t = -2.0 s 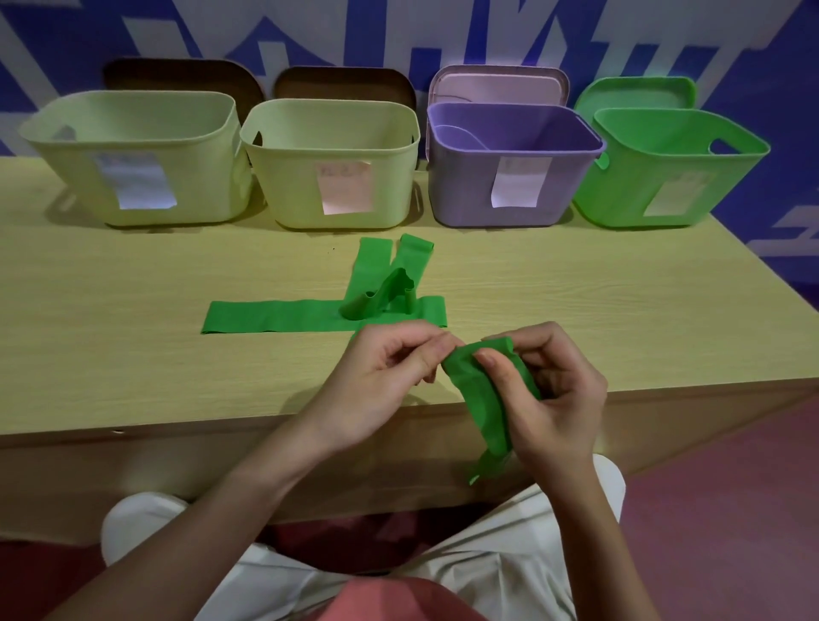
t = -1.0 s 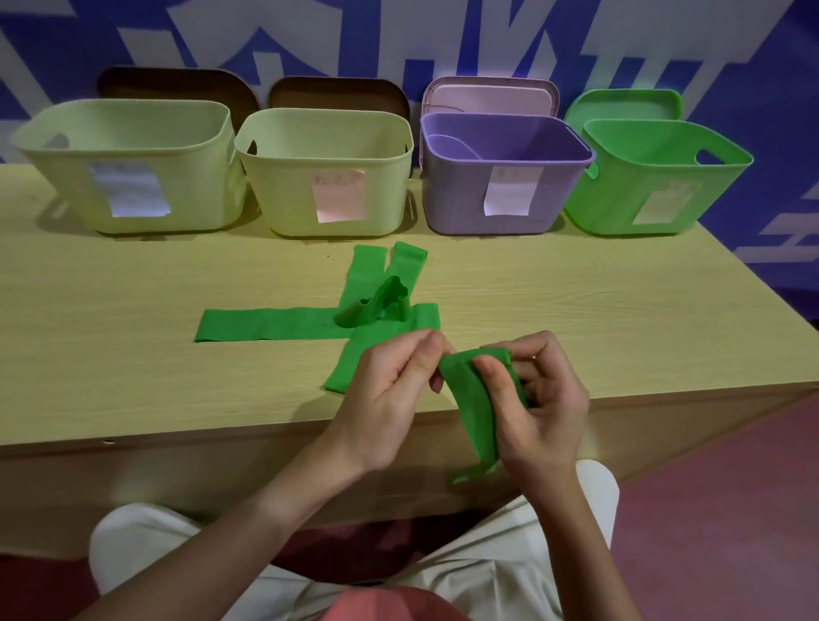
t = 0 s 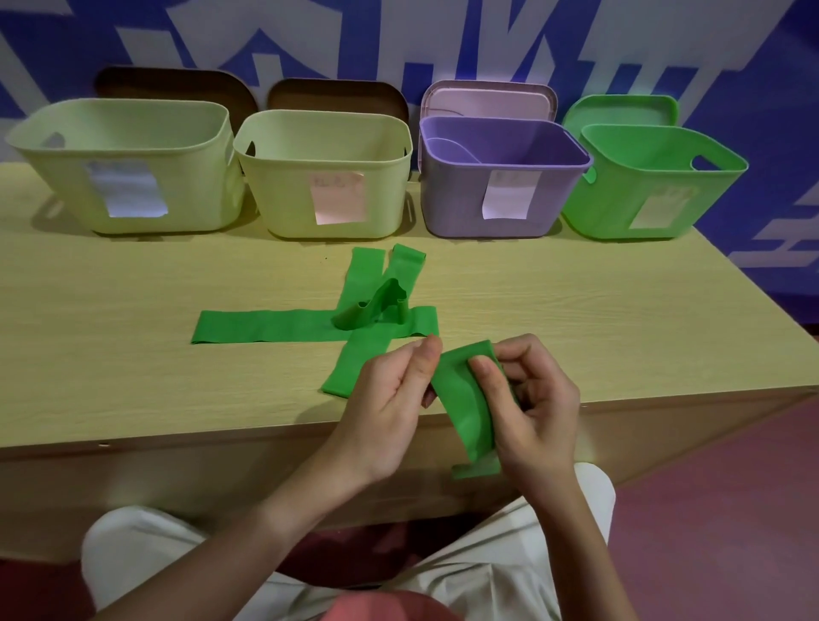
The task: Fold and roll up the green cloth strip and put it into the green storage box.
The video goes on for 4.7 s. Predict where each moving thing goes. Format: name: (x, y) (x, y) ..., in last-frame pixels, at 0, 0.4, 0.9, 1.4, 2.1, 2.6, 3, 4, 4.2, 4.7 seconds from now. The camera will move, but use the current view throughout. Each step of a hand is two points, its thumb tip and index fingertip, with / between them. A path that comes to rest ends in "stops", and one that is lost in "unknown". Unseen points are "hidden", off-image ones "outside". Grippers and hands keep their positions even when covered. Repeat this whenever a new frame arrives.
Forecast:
green cloth strip: (466, 394) (466, 399) (470, 406) (458, 388) (465, 378) (465, 369) (468, 370) (467, 365) (464, 365) (460, 368)
left hand: (438, 338)/(438, 386) (437, 343)/(429, 390) (448, 342)/(437, 380) (427, 319)/(448, 372) (441, 302)/(435, 365) (448, 289)/(461, 343) (440, 292)/(433, 353) (444, 298)/(433, 359) (444, 290)/(433, 354) (438, 293)/(431, 354)
right hand: (469, 355)/(485, 369) (470, 356)/(484, 325) (478, 354)/(480, 360) (468, 356)/(464, 333) (474, 337)/(487, 352) (475, 325)/(483, 320) (471, 322)/(490, 335) (471, 324)/(487, 334) (476, 327)/(479, 302) (467, 322)/(475, 322)

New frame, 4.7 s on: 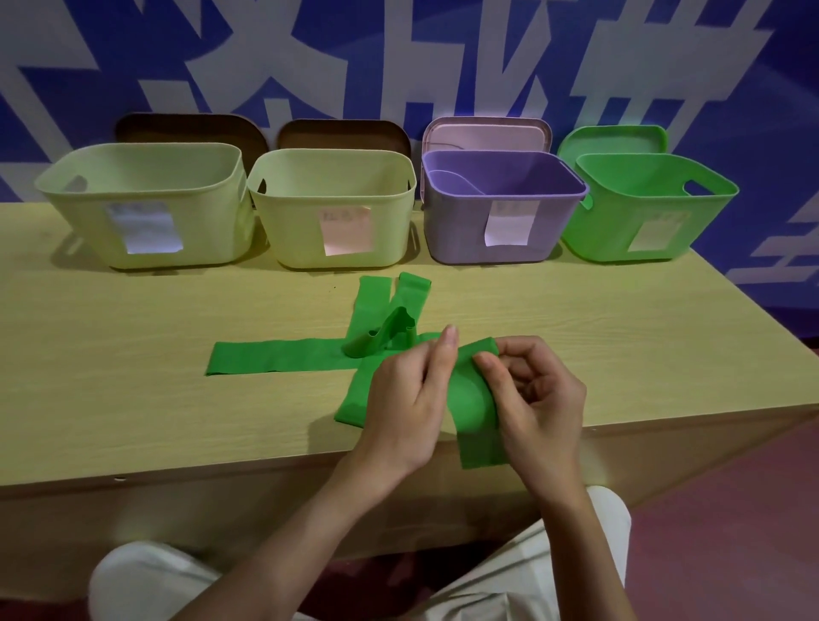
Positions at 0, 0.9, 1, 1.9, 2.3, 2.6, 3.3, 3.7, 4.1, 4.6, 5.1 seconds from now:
green cloth strip: (472, 397) (470, 397) (468, 390) (483, 393) (475, 383) (483, 383) (477, 384) (485, 381) (472, 377) (489, 386) (478, 367)
left hand: (449, 325)/(443, 383) (446, 321)/(440, 378) (445, 329)/(439, 385) (455, 320)/(451, 379) (436, 312)/(446, 372) (446, 314)/(449, 374) (444, 315)/(459, 373) (458, 317)/(459, 376) (443, 322)/(450, 366) (471, 331)/(457, 394) (449, 324)/(442, 371)
right hand: (477, 352)/(485, 352) (474, 356)/(480, 362) (473, 352)/(478, 363) (475, 353)/(486, 362) (475, 353)/(476, 314) (483, 349)/(486, 341) (475, 354)/(474, 331) (480, 350)/(490, 360) (472, 356)/(477, 311) (483, 365)/(490, 371) (483, 362)/(482, 321)

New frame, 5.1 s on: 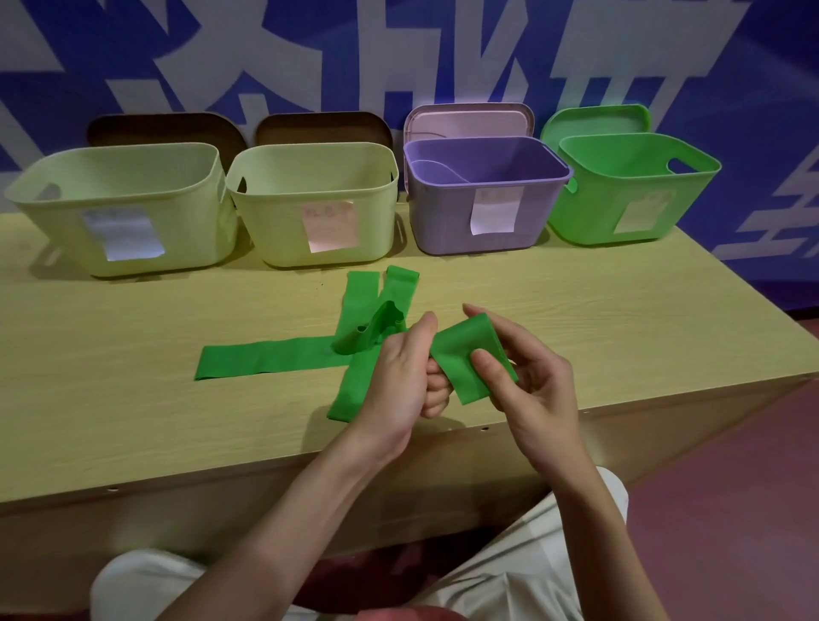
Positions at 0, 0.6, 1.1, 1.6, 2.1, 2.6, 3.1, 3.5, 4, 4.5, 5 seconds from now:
green cloth strip: (466, 357) (463, 357) (453, 349) (444, 374) (457, 370) (507, 321) (609, 149) (622, 121) (641, 171) (648, 184) (655, 153)
left hand: (435, 316)/(430, 363) (442, 324)/(447, 367) (430, 320)/(431, 369) (438, 342)/(414, 387) (440, 358)/(462, 378) (484, 332)/(484, 341) (576, 176)/(579, 177) (609, 152)/(604, 151) (627, 195)/(616, 194) (639, 204)/(624, 205) (626, 156)/(614, 167)
right hand: (470, 352)/(468, 311) (465, 356)/(462, 346) (462, 354)/(473, 313) (458, 373)/(456, 351) (467, 364)/(454, 345) (497, 332)/(484, 304) (624, 184)/(625, 175) (644, 157)/(665, 150) (679, 164)/(709, 154) (679, 163)/(700, 159) (678, 138)/(704, 130)

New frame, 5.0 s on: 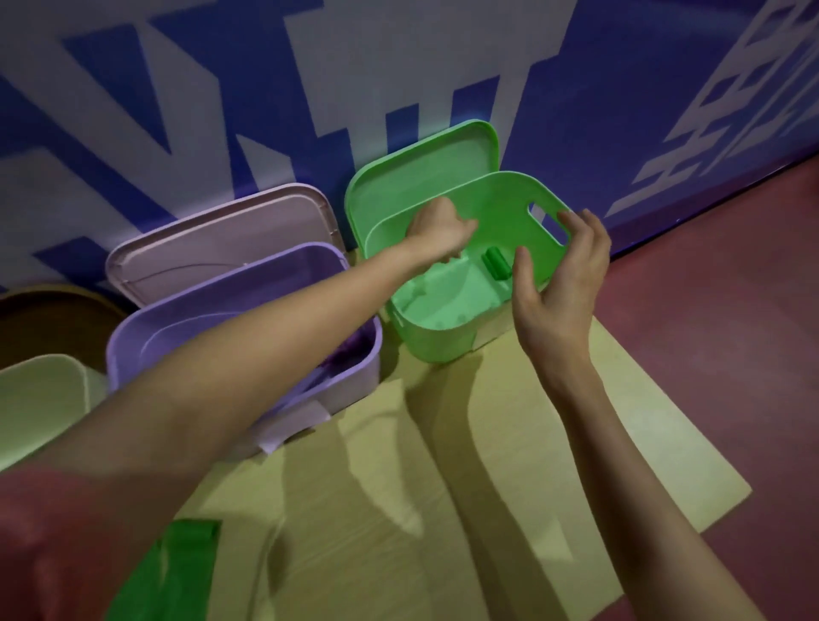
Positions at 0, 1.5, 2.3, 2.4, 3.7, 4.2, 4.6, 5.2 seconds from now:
left hand: (471, 221)/(459, 237) outside outside/(59, 617) outside outside outside outside outside
right hand: (522, 247)/(558, 216) outside outside outside outside outside outside outside

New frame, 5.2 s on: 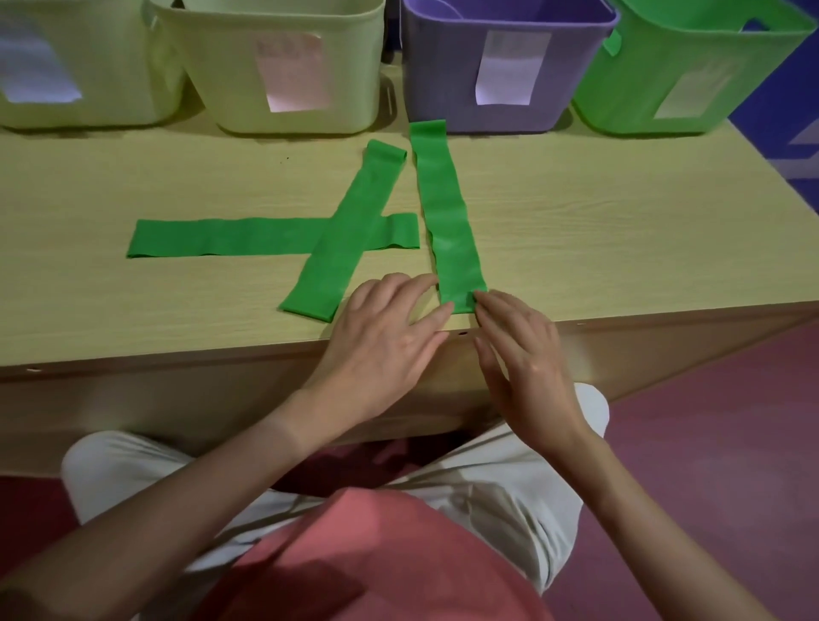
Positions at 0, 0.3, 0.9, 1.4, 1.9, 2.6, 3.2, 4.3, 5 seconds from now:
green cloth strip: (447, 219) (444, 215) (444, 207) (442, 202) (447, 204) (429, 232) (419, 246) (423, 245) (414, 235)
left hand: (436, 330)/(437, 305) (431, 330)/(437, 294) (439, 332)/(438, 274) (445, 286)/(441, 267) (452, 264)/(450, 257) (406, 223)/(418, 213) (402, 222)/(411, 211) (399, 209)/(415, 197) (393, 202)/(408, 192)
right hand: (480, 336)/(477, 306) (474, 337)/(478, 291) (472, 315)/(468, 282) (474, 301)/(464, 267) (472, 294)/(468, 260) (446, 231)/(446, 219) (427, 220)/(433, 215) (427, 210)/(426, 174) (426, 201)/(427, 196)

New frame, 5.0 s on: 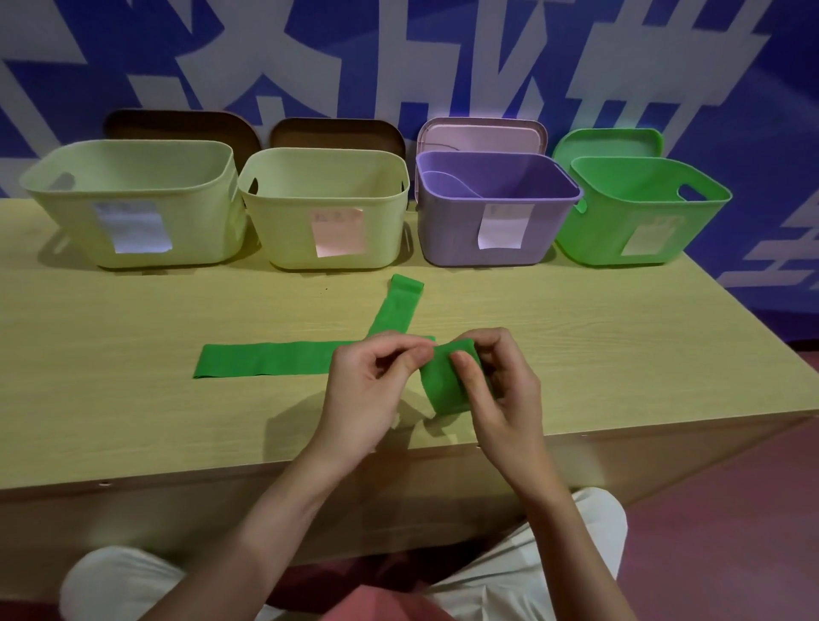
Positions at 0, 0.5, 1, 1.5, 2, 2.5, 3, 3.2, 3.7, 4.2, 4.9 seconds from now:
green cloth strip: (445, 376) (454, 385) (461, 365) (469, 368) (474, 370) (475, 380) (477, 390) (474, 395) (477, 405) (466, 404) (465, 422)
left hand: (427, 349)/(440, 344) (438, 347)/(446, 364) (440, 325)/(444, 352) (435, 318)/(436, 355) (454, 336)/(449, 350) (450, 337)/(450, 369) (445, 349)/(455, 362) (448, 356)/(444, 375) (447, 349)/(439, 389) (441, 352)/(443, 380) (442, 368)/(435, 400)
right hand: (454, 354)/(455, 349) (459, 362)/(466, 366) (468, 345)/(467, 366) (468, 332)/(471, 303) (470, 338)/(476, 332) (470, 343)/(468, 327) (471, 352)/(474, 355) (466, 356)/(469, 359) (475, 359)/(475, 360) (465, 369)/(459, 356) (468, 381)/(467, 381)

